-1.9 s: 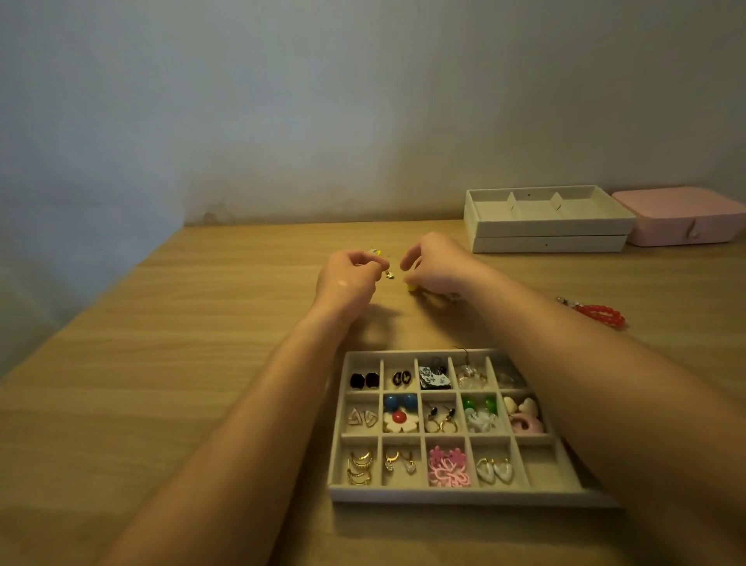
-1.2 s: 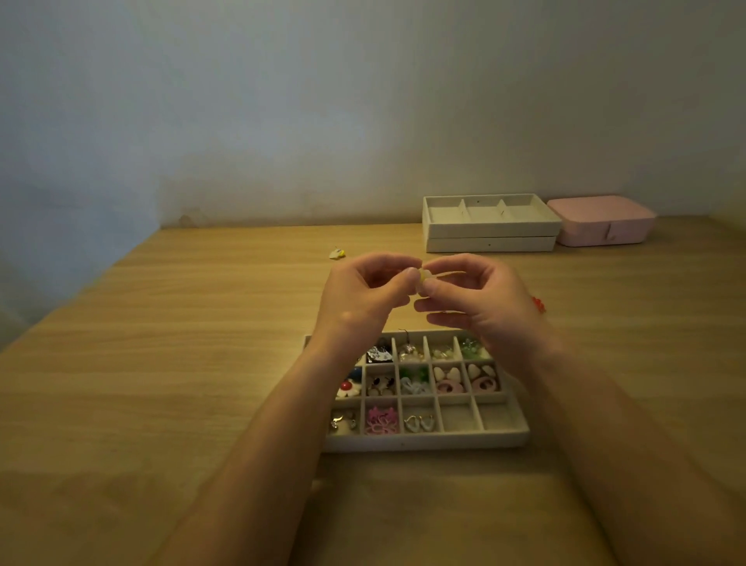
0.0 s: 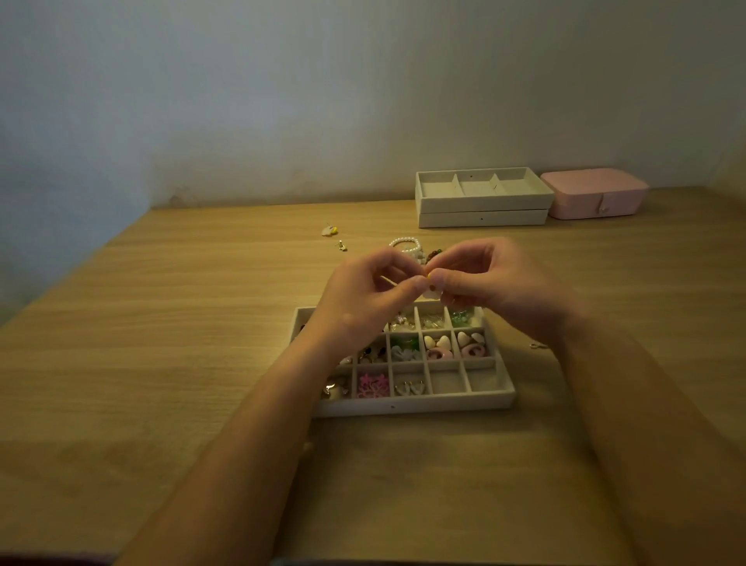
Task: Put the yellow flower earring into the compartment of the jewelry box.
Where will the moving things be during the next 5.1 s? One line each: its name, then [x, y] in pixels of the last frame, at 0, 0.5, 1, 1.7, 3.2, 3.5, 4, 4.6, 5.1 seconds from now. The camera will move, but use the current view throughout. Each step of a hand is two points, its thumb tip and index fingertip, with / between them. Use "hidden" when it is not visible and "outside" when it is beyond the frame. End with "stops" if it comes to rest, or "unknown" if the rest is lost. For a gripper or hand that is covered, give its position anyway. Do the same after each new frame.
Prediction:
yellow flower earring: [431, 288] [443, 376] stops
yellow flower earring: [330, 230] [330, 230] [330, 230] [330, 230] hidden [359, 198] [394, 257] [463, 344] [452, 365]
left hand: [422, 280]/[422, 273] [415, 361]/[416, 359] [419, 377]/[424, 377] [414, 349]/[434, 358] [326, 221]/[331, 219] [358, 196]/[359, 192] [384, 246]/[392, 232] [444, 351]/[445, 350] [441, 366]/[450, 366]
right hand: [432, 278]/[424, 273] [433, 368]/[433, 361] [432, 374]/[431, 371] [438, 332]/[436, 343] [378, 204]/[366, 210] [369, 204]/[362, 191] [380, 237]/[386, 227] [466, 348]/[454, 340] [449, 367]/[441, 360]

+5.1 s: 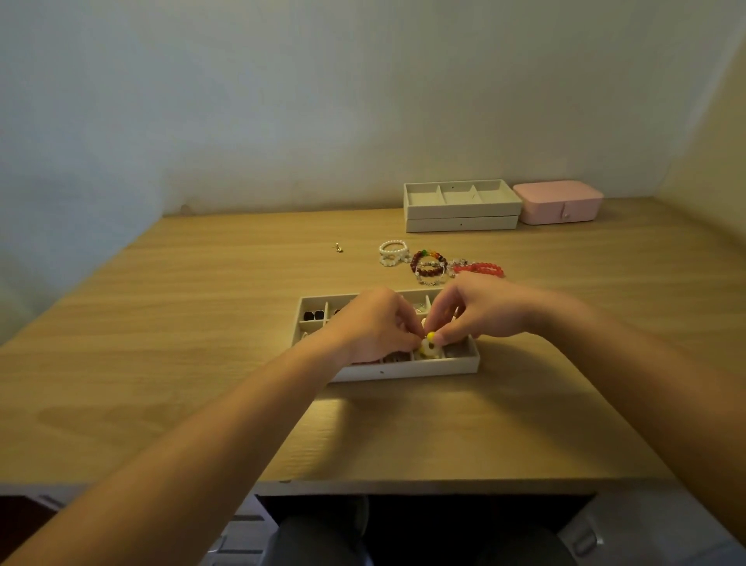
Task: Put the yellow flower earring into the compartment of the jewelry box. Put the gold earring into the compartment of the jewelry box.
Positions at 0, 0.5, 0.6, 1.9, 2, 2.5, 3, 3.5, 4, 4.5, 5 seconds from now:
yellow flower earring: [431, 341] [432, 348] [434, 347] [427, 348] [430, 347] [428, 346] [429, 342] [433, 348] [366, 353] stops
left hand: [421, 340]/[428, 339] [422, 342]/[426, 339] [420, 343]/[427, 340] [415, 350]/[429, 347] [417, 350]/[427, 349] [413, 346]/[415, 349] [418, 342]/[426, 333] [410, 347]/[424, 337] [416, 365]/[403, 360] [344, 346]/[335, 348] [306, 251]/[311, 243]
right hand: [427, 340]/[421, 335] [431, 349]/[426, 346] [434, 349]/[430, 348] [430, 346]/[426, 346] [430, 345]/[426, 346] [431, 347]/[430, 345] [427, 338]/[423, 338] [425, 331]/[422, 340] [447, 316]/[444, 315] [383, 292]/[390, 308] [357, 247]/[344, 237]

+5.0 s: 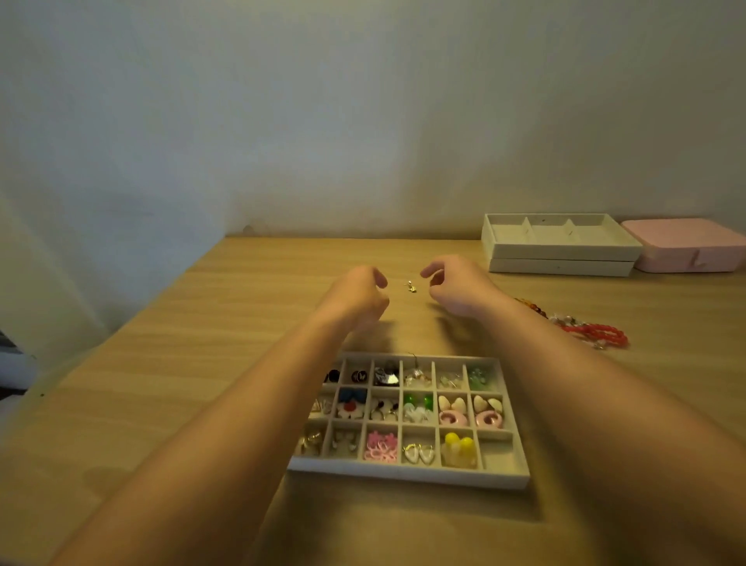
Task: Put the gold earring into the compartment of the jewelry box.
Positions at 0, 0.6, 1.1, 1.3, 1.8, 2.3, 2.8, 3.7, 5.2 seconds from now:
small gold earring with black stone: [413, 289] [408, 299] [450, 300] [467, 302] [468, 319] [469, 336] [473, 351] [496, 386] [480, 439]
small gold earring with black stone: [410, 282] [407, 294] [451, 292] [468, 295] hidden hidden hidden hidden hidden
left hand: [381, 295]/[386, 284] [393, 286]/[396, 275] [450, 306]/[451, 295] [466, 304]/[465, 298] [470, 320]/[468, 310] [469, 343]/[471, 325] [469, 356]/[465, 338] [501, 388]/[495, 369] [477, 449]/[480, 441]
right hand: [439, 292]/[422, 277] [408, 293]/[405, 292] [454, 295]/[453, 287] [470, 305]/[469, 294] [470, 316]/[465, 305] [488, 342]/[484, 328] [486, 327]/[476, 328] [501, 388]/[497, 375] [480, 437]/[475, 439]

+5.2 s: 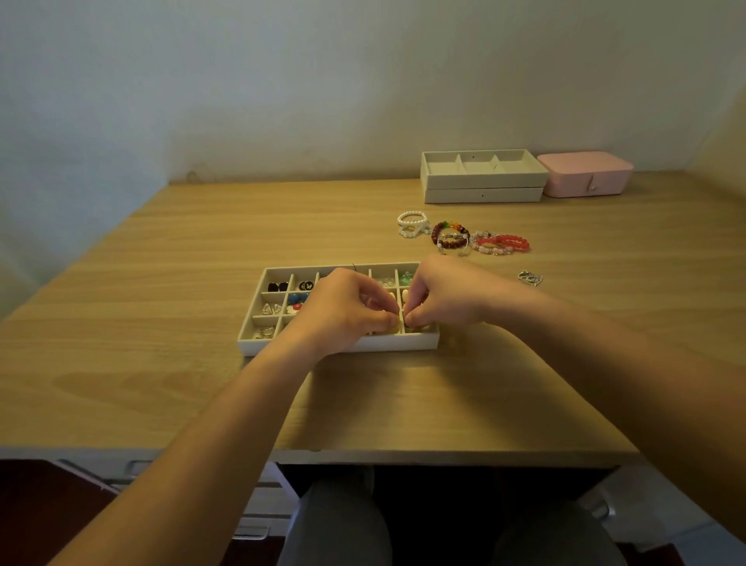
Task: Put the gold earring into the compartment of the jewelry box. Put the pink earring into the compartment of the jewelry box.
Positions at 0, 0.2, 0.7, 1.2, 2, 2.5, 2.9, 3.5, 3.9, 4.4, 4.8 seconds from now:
small gold earring with black stone: [406, 320] [406, 324] [406, 291] [409, 279] [408, 303] [410, 327] stops
small gold earring with black stone: hidden hidden hidden hidden hidden hidden hidden [421, 254] [415, 244] [421, 224] [411, 245]
left hand: [401, 321]/[402, 314] [400, 317]/[403, 312] [401, 297]/[401, 287] [407, 274]/[411, 265] [400, 287]/[394, 279] [388, 287]/[387, 280] [384, 284]/[384, 275] [387, 254]/[390, 255] [393, 242]/[395, 240] [422, 230]/[420, 220] [408, 249]/[408, 236]
right hand: [406, 318]/[402, 321] [406, 318]/[399, 322] [408, 286]/[404, 289] [411, 280]/[406, 283] [412, 307]/[406, 301] [417, 318]/[403, 319] [419, 290]/[408, 295] [420, 250]/[414, 247] [416, 245]/[410, 240] [421, 221]/[418, 214] [410, 253]/[411, 240]

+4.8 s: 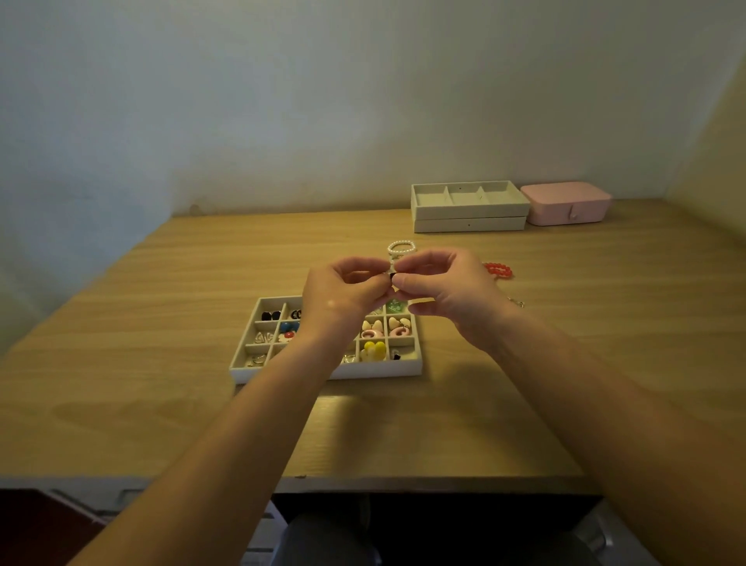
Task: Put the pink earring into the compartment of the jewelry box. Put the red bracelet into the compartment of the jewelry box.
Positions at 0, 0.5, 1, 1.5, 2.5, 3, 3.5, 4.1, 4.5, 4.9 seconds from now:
small gold earring with black stone: [393, 277] [394, 298] [404, 322] [404, 342] [406, 354] [407, 354] [407, 354] [407, 354] [407, 354] hidden
jewelry tray with grid of small compartments: [329, 336] [329, 336] [329, 336] [329, 336] [329, 336] [329, 336] [329, 334] [285, 313] stops
left hand: [390, 280]/[390, 267] [396, 304]/[388, 292] [403, 321]/[394, 305] [376, 313]/[374, 306] [374, 314]/[375, 307] [376, 318]/[378, 311] [389, 353]/[383, 351] [343, 320]/[335, 320] [423, 223]/[408, 213] [420, 197]/[416, 214]
right hand: [393, 284]/[393, 271] [396, 304]/[394, 293] [407, 327]/[402, 318] [406, 339]/[397, 339] [405, 338]/[393, 345] [407, 331]/[393, 339] [422, 323]/[415, 324] [368, 295]/[365, 306] [487, 210]/[500, 198] [517, 199]/[531, 192]

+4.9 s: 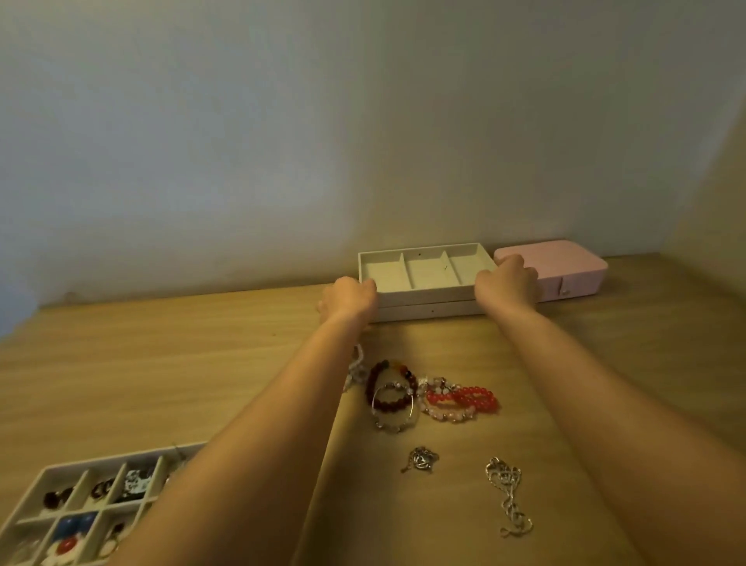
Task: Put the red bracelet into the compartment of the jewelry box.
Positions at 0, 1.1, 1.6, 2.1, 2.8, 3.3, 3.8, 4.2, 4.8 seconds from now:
three-compartment jewelry tray: [427, 273] outside outside stops
red bead bracelet: [466, 398] [466, 398] [466, 398] [466, 398] [466, 398] [449, 396] [461, 391] [415, 486] outside
left hand: [365, 279]/[363, 297] outside outside outside outside [392, 419]/[385, 445] [393, 401]/[396, 403] [392, 443]/[408, 435] outside/[298, 565]
right hand: [491, 277]/[508, 264] outside outside outside [501, 525]/outside [465, 391]/[460, 372] [464, 362]/[458, 355] [410, 436]/[397, 417] outside/[320, 545]

